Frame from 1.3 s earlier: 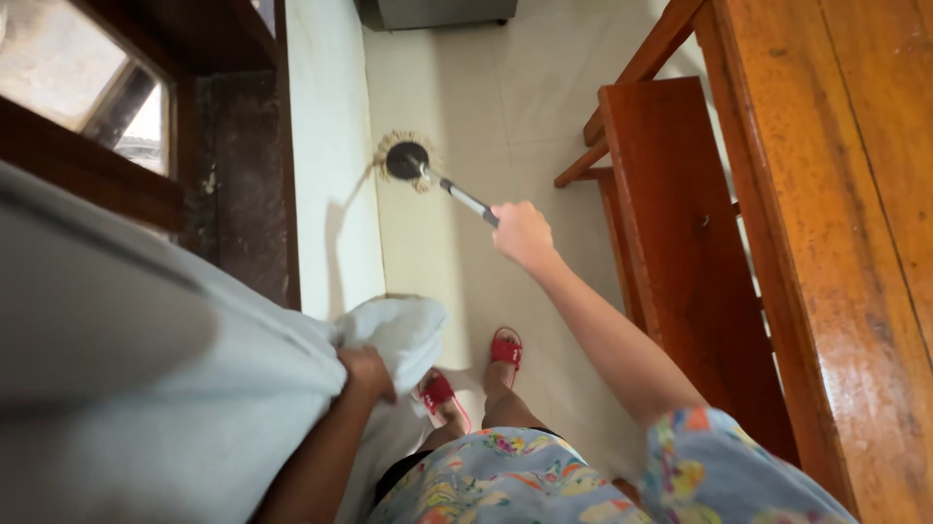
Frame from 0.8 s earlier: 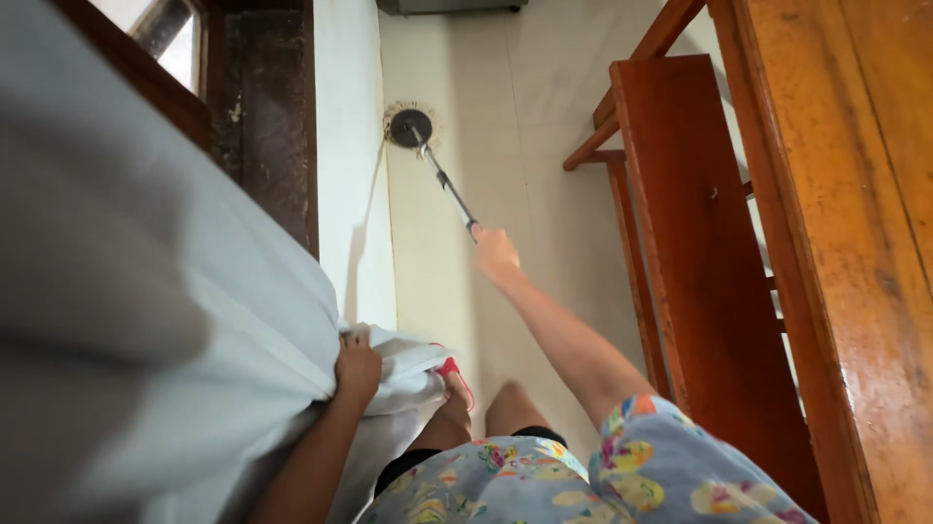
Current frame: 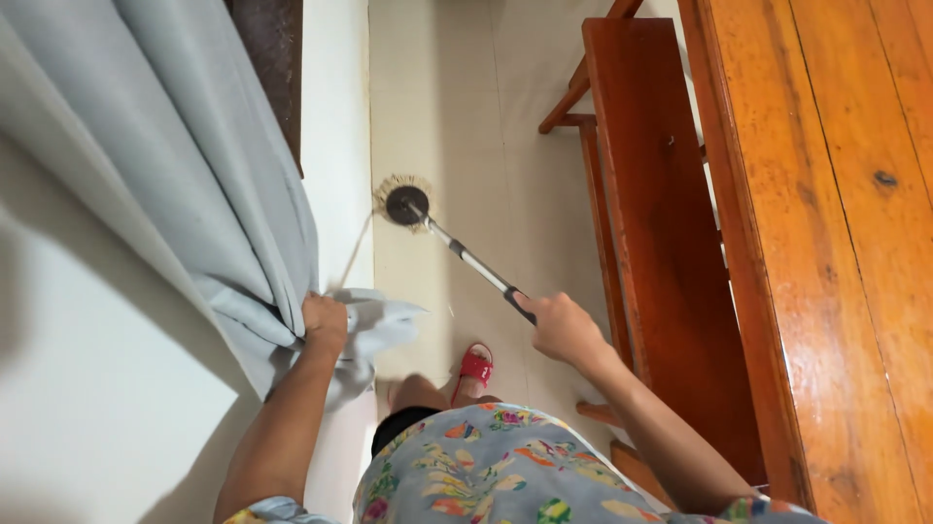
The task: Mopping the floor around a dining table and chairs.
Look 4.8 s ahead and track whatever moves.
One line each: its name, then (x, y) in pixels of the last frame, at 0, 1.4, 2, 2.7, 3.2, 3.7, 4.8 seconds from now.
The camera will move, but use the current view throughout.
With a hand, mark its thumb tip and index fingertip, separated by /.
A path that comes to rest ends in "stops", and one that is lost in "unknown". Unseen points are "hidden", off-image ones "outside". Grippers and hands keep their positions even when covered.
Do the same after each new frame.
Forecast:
spin mop with round head and metal handle: (430, 224) (388, 79) (391, 207) (387, 283) (423, 209) (390, 98) (414, 267)
light grey curtain: (182, 167) (106, 214) (186, 163) (217, 185) (218, 174) (130, 209) (171, 165)
left hand: (339, 326)/(330, 316) (342, 323)/(345, 324) (340, 352)/(345, 345) (352, 357)/(356, 356) (354, 325)/(357, 321) (346, 325)/(347, 314) (335, 349)/(340, 345)
right hand: (546, 327)/(518, 294) (430, 155)/(425, 142) (453, 316)/(443, 287) (463, 404)/(451, 362) (438, 250)/(434, 232) (433, 173)/(439, 173) (476, 357)/(469, 330)

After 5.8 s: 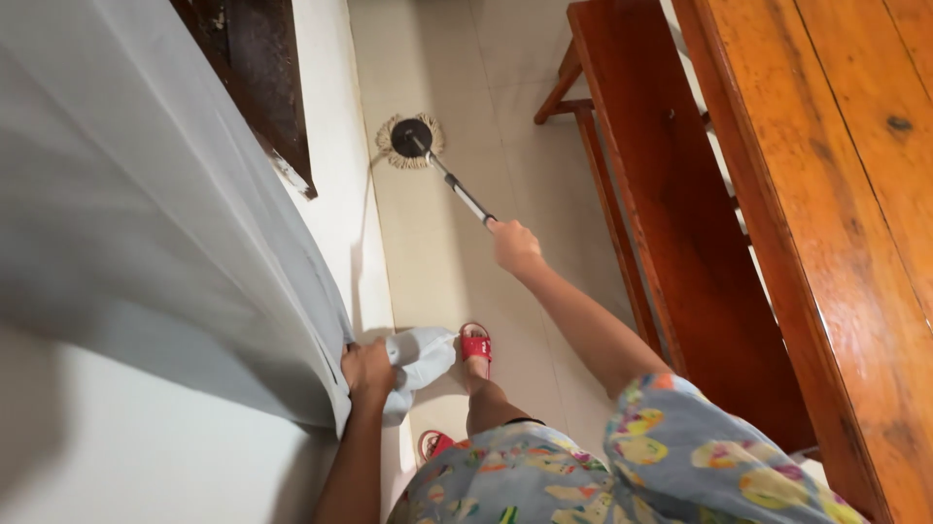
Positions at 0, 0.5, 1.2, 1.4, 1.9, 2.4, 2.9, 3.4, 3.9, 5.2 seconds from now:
spin mop with round head and metal handle: (433, 160) (497, 285) (469, 209) (453, 151) (448, 99) (528, 230) (561, 295) (536, 137) (528, 85) (602, 334)
light grey curtain: (168, 226) (213, 196) (196, 205) (164, 216) (175, 257) (224, 231) (248, 252) (227, 294) (242, 307) (236, 358)
left hand: (382, 366)/(382, 354) (387, 369)/(387, 358) (395, 355)/(395, 345) (392, 355)/(393, 344) (392, 348)/(383, 333) (405, 369)/(404, 351) (416, 378)/(417, 366) (407, 367)/(400, 347) (405, 342)/(402, 334) (371, 465)/(369, 460)
right hand: (502, 239)/(489, 225) (611, 379)/(587, 342) (535, 296)/(527, 273) (504, 225)/(499, 213) (508, 175)/(498, 159) (614, 322)/(603, 295) (622, 417)/(620, 386) (570, 229)/(571, 217) (566, 164)/(565, 164) (672, 455)/(666, 421)

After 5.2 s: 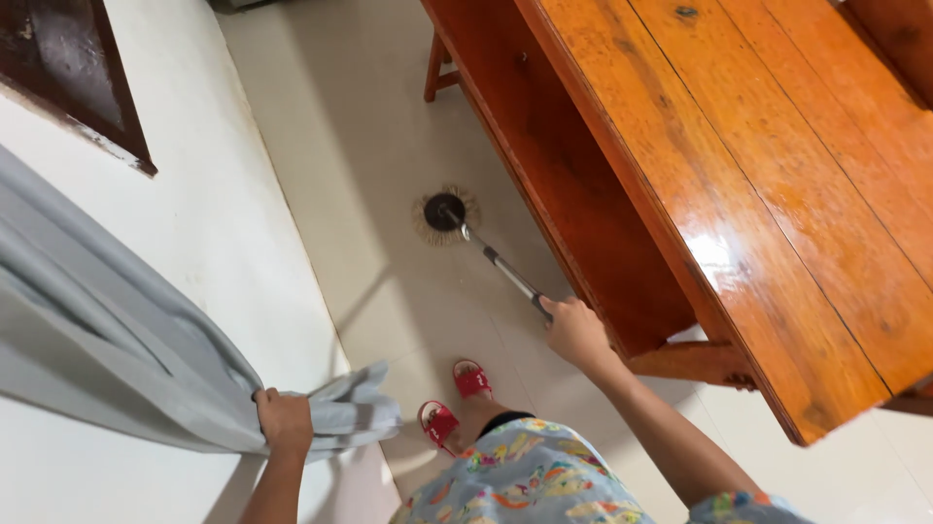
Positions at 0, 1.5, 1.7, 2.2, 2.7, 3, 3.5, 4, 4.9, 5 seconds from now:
spin mop with round head and metal handle: (469, 236) (473, 363) (460, 357) (383, 224) (357, 195) (378, 259) (416, 395) (352, 293) (310, 250) (321, 287)
light grey curtain: (124, 335) (142, 351) (128, 335) (82, 301) (80, 318) (102, 312) (139, 318) (114, 313) (88, 325) (104, 335)
left hand: (294, 415)/(293, 413) (301, 463)/(298, 463) (306, 463)/(303, 466) (318, 454)/(318, 454) (320, 459)/(324, 460) (316, 468)/(318, 465) (311, 469)/(309, 468) (314, 464)/(311, 463) (312, 498)/(314, 485) (313, 493)/(314, 484)
right hand: (551, 324)/(544, 298) (622, 456)/(583, 417) (591, 439)/(558, 404) (471, 279)/(458, 269) (437, 259)/(422, 243) (476, 326)/(456, 305) (556, 454)/(523, 425) (459, 340)/(436, 322) (385, 317)/(377, 303) (399, 354)/(387, 337)

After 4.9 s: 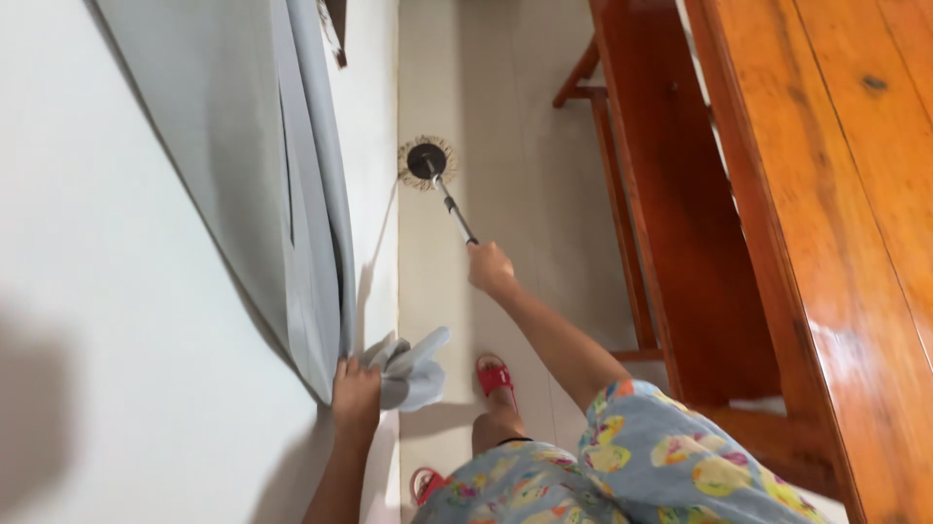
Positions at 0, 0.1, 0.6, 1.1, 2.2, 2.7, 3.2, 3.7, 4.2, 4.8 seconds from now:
spin mop with round head and metal handle: (439, 182) (439, 214) (441, 369) (423, 283) (423, 314) (421, 343) (415, 252) (426, 278) (436, 371) (414, 279)
light grey curtain: (262, 167) (272, 180) (308, 205) (301, 203) (311, 221) (312, 236) (316, 234) stops
right hand: (478, 265)/(474, 251) (482, 299)/(475, 283) (518, 521)/(505, 481) (479, 389)/(474, 359) (500, 447)/(485, 405) (479, 483)/(480, 439) (461, 337)/(454, 316) (499, 405)/(482, 363) (531, 520)/(516, 476) (476, 372)/(463, 343)

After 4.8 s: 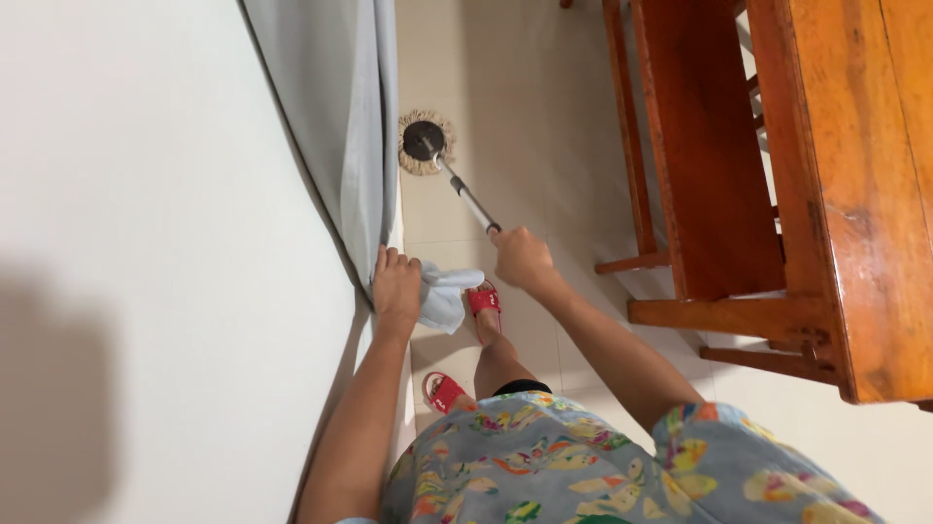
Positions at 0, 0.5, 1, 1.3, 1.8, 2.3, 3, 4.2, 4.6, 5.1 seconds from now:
spin mop with round head and metal handle: (442, 164) (436, 123) (467, 221) (466, 231) (441, 165) (433, 99) (457, 249) (426, 103) (441, 173) (455, 247)
light grey curtain: (338, 124) (334, 103) (334, 110) (334, 111) (328, 99) (323, 82) (333, 110) (329, 81) (331, 95) (328, 96)
right hand: (506, 256)/(491, 231) (487, 227)/(475, 199) (576, 347)/(549, 311) (562, 349)/(539, 317) (510, 259)/(496, 234) (473, 190)/(469, 177) (548, 379)/(528, 341) (473, 200)/(466, 181) (499, 299)/(490, 268) (524, 368)/(513, 347)

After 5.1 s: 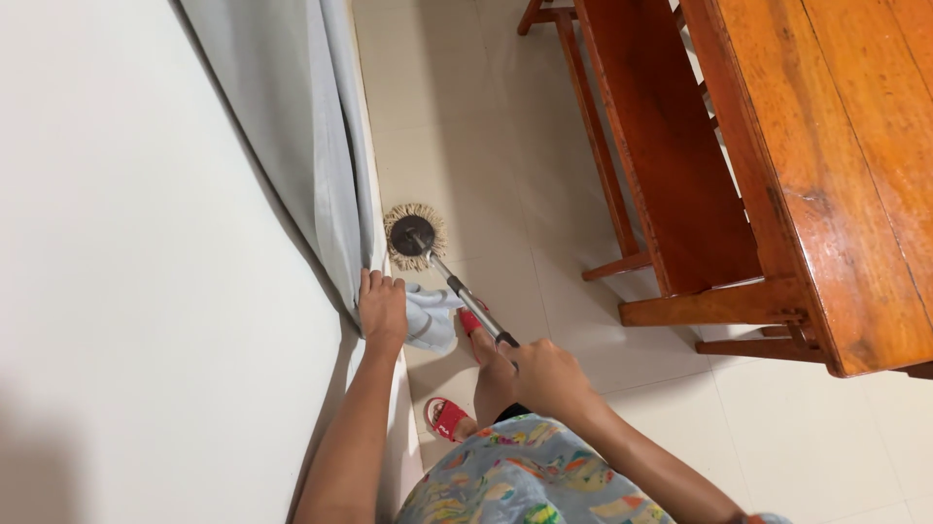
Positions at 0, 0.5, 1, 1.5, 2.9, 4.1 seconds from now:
spin mop with round head and metal handle: (434, 261) (422, 190) (411, 92) (424, 69) (471, 109) (530, 263)
light grey curtain: (299, 131) (281, 117) (250, 69) (230, 27) (381, 56) (381, 56)
left hand: (393, 299)/(396, 289) (395, 294)/(398, 289) (388, 279)/(392, 268) (372, 231)/(368, 227) (417, 357)/(410, 332) (574, 375)/(572, 325)
right hand: (515, 371)/(502, 353) (478, 282)/(474, 258) (461, 168)/(459, 163) (511, 175)/(491, 159) (501, 168)/(499, 155) (597, 394)/(587, 358)

